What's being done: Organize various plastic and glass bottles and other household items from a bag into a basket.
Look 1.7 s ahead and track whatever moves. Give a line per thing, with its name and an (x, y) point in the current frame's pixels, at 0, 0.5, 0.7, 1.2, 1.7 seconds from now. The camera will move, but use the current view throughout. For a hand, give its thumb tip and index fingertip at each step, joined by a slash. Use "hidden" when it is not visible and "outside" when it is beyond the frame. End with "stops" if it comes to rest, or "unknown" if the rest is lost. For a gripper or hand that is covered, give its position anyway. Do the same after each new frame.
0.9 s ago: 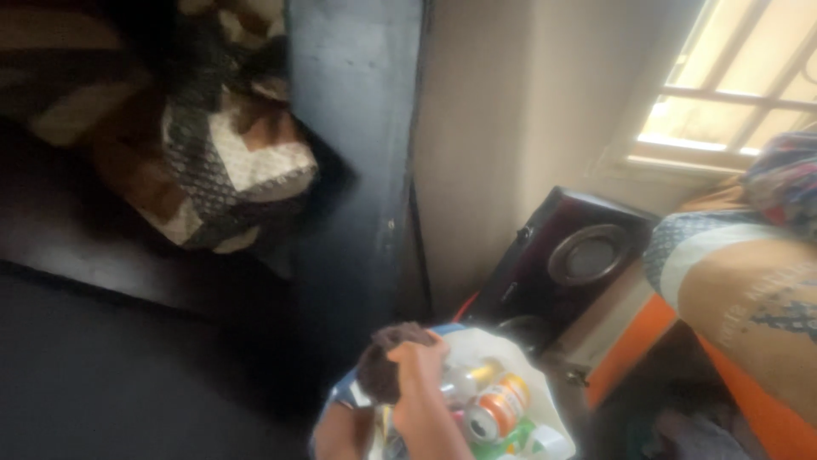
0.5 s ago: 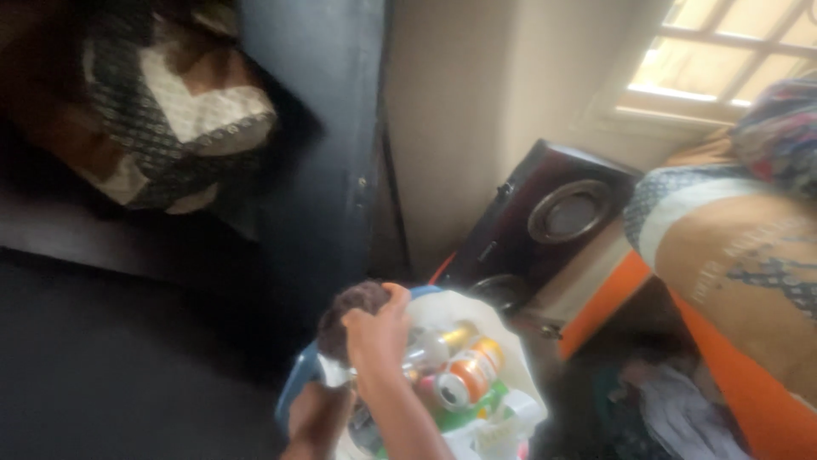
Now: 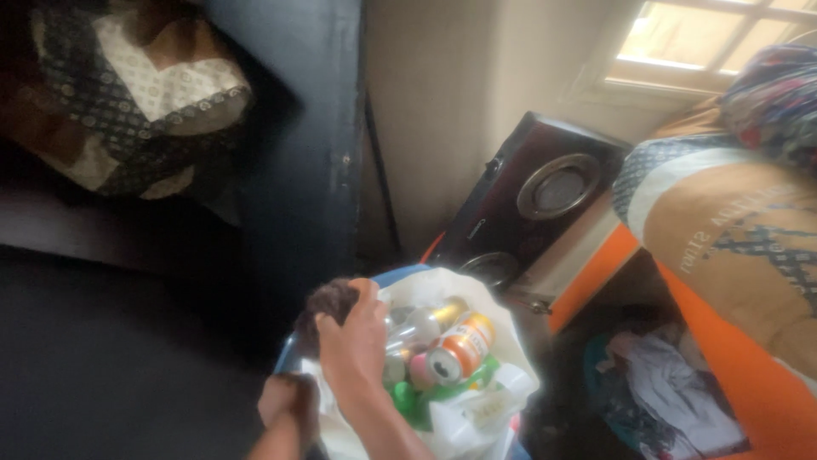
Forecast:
dark brown fuzzy cloth: (327, 313) (338, 399) (330, 399) (327, 410) (359, 420)
left hand: (296, 378)/(294, 386) (283, 378)/(288, 376) (284, 380)/(288, 382) (279, 386)/(284, 385) (232, 422)/(241, 436)
right hand: (324, 317)/(356, 286) (318, 410)/(322, 402) (316, 417)/(321, 393) (321, 422)/(323, 423) (233, 420)/(222, 407)

